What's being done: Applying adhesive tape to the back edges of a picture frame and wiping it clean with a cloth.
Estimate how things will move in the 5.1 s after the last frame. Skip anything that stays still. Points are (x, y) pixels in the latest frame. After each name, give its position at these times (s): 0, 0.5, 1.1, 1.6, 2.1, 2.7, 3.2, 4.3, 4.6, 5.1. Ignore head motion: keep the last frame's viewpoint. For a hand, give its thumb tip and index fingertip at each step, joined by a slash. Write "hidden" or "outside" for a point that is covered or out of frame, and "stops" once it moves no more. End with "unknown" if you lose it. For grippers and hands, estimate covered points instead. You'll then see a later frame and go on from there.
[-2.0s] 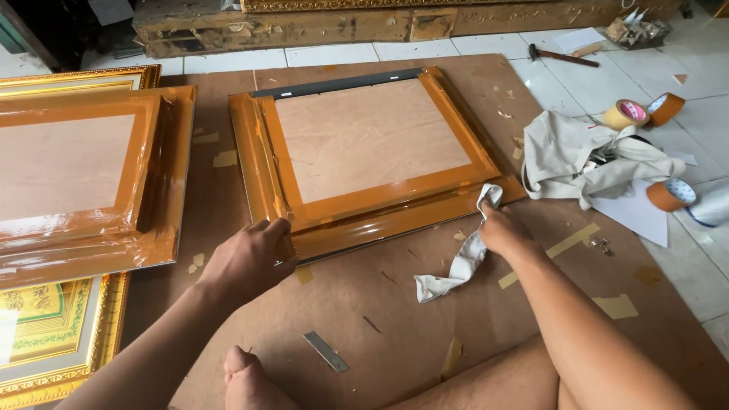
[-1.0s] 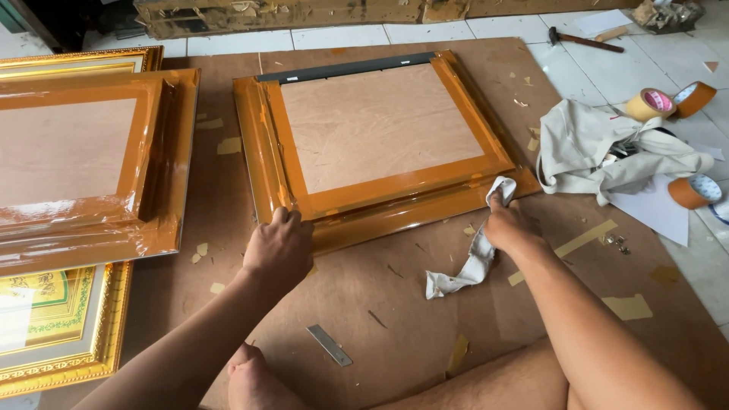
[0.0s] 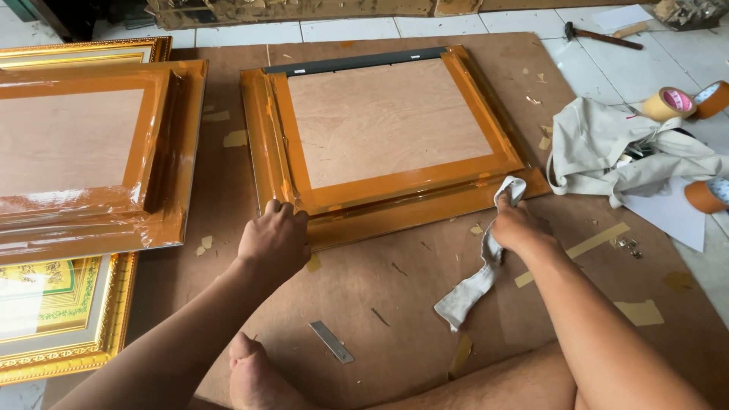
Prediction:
small white wiping cloth: (487, 268) (487, 268) (430, 218) (496, 259) (468, 254) (485, 250) (475, 246) (483, 245) (502, 234) (470, 195)
brown adhesive tape roll: hidden hidden hidden (266, 247) (299, 250) (298, 248) (297, 249) (295, 251) (295, 250) (276, 258)
left hand: (297, 247)/(294, 230) (301, 242)/(294, 229) (292, 243)/(286, 228) (295, 228)/(255, 220) (329, 227)/(295, 224) (326, 226)/(294, 223) (323, 225)/(290, 222) (322, 228)/(286, 221) (321, 229)/(287, 223) (326, 238)/(313, 248)
right hand: (504, 202)/(512, 186) (500, 219)/(507, 190) (431, 258)/(428, 232) (519, 224)/(530, 193) (413, 245)/(403, 227) (504, 214)/(502, 195) (494, 224)/(495, 198) (504, 217)/(505, 186) (453, 196)/(444, 207) (469, 244)/(469, 201)

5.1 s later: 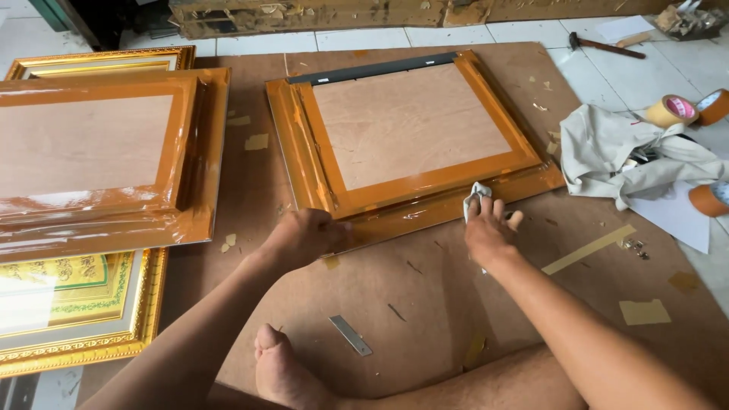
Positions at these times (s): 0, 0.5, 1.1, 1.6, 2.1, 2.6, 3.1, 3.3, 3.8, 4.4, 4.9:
small white wiping cloth: (477, 195) (475, 198) (473, 198) (469, 200) (397, 259) (482, 202) (415, 260) (405, 260) (387, 260) (391, 259) (493, 200)
brown adhesive tape roll: (295, 254) (275, 262) (273, 264) (276, 266) (276, 267) (276, 266) (278, 269) (270, 269) stops
smaller taped picture frame with black top strip: (410, 140) (408, 144) (406, 144) (406, 145) (400, 144) (404, 142) (401, 146) (396, 145) (391, 141) (395, 142) (403, 142)
left hand: (344, 233)/(331, 244) (285, 245)/(278, 238) (293, 251)/(278, 233) (297, 250)/(287, 232) (308, 250)/(296, 242) (306, 252)/(296, 242) (306, 252)/(299, 237) (299, 258)/(294, 234) (293, 260)/(288, 232) (281, 268)/(290, 238) (295, 257)/(287, 233)
right hand: (477, 242)/(476, 201) (473, 242)/(476, 202) (467, 225)/(473, 200) (468, 228)/(468, 205) (323, 278)/(311, 267) (477, 227)/(480, 196) (344, 271)/(323, 253) (331, 260)/(313, 248) (308, 267)/(290, 264) (311, 269)/(298, 257) (495, 239)/(491, 193)

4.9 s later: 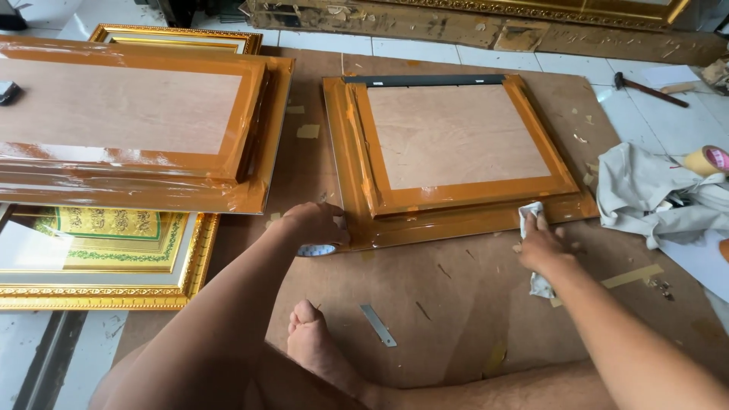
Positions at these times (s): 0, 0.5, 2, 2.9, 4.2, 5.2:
small white wiping cloth: (532, 219) (446, 259) (475, 252) (476, 248) (487, 259) (487, 259)
left hand: (347, 239)/(338, 217) (351, 242)/(337, 217) (344, 247)/(339, 214) (344, 238)/(337, 211) (328, 242)/(318, 231) (339, 233)/(344, 223)
right hand: (529, 256)/(531, 211) (387, 267)/(365, 242) (419, 268)/(400, 247) (473, 262)/(487, 238) (354, 246)/(363, 247) (342, 240)/(336, 239)

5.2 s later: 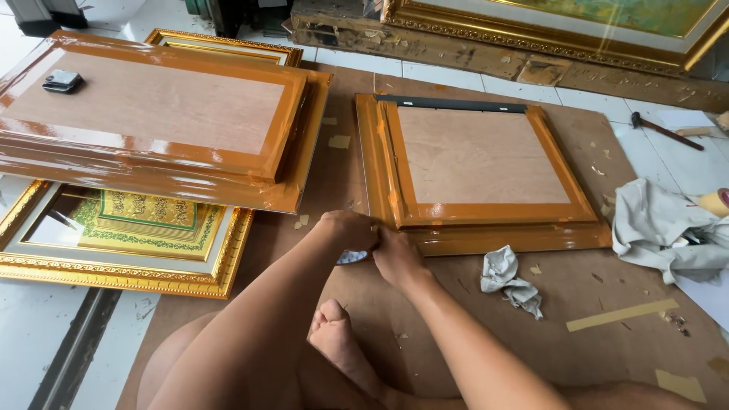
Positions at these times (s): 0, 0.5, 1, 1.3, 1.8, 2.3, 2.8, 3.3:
small white wiping cloth: (508, 280) (508, 280) (508, 280) (508, 280) (508, 280) (508, 280) (508, 280) (460, 287)
brown adhesive tape roll: (353, 254) (351, 256) (359, 238) (324, 272) (352, 273) (453, 267) (431, 307) (424, 306)
metal cutter blade: hidden hidden (557, 304) (587, 322) (584, 324) (564, 329) (571, 320) (570, 317)
left hand: (373, 238)/(375, 229) (373, 237)/(371, 230) (352, 248)/(362, 228) (342, 292)/(326, 285) (354, 300)/(355, 290) (475, 301)/(456, 292) (454, 342)/(430, 322) (427, 230)/(419, 249)
right hand: (376, 245)/(369, 244) (389, 273)/(383, 271) (558, 303)/(555, 304) (585, 325)/(583, 318) (586, 329)/(582, 321) (569, 335)/(567, 338) (572, 310)/(570, 313) (452, 319)/(453, 300)

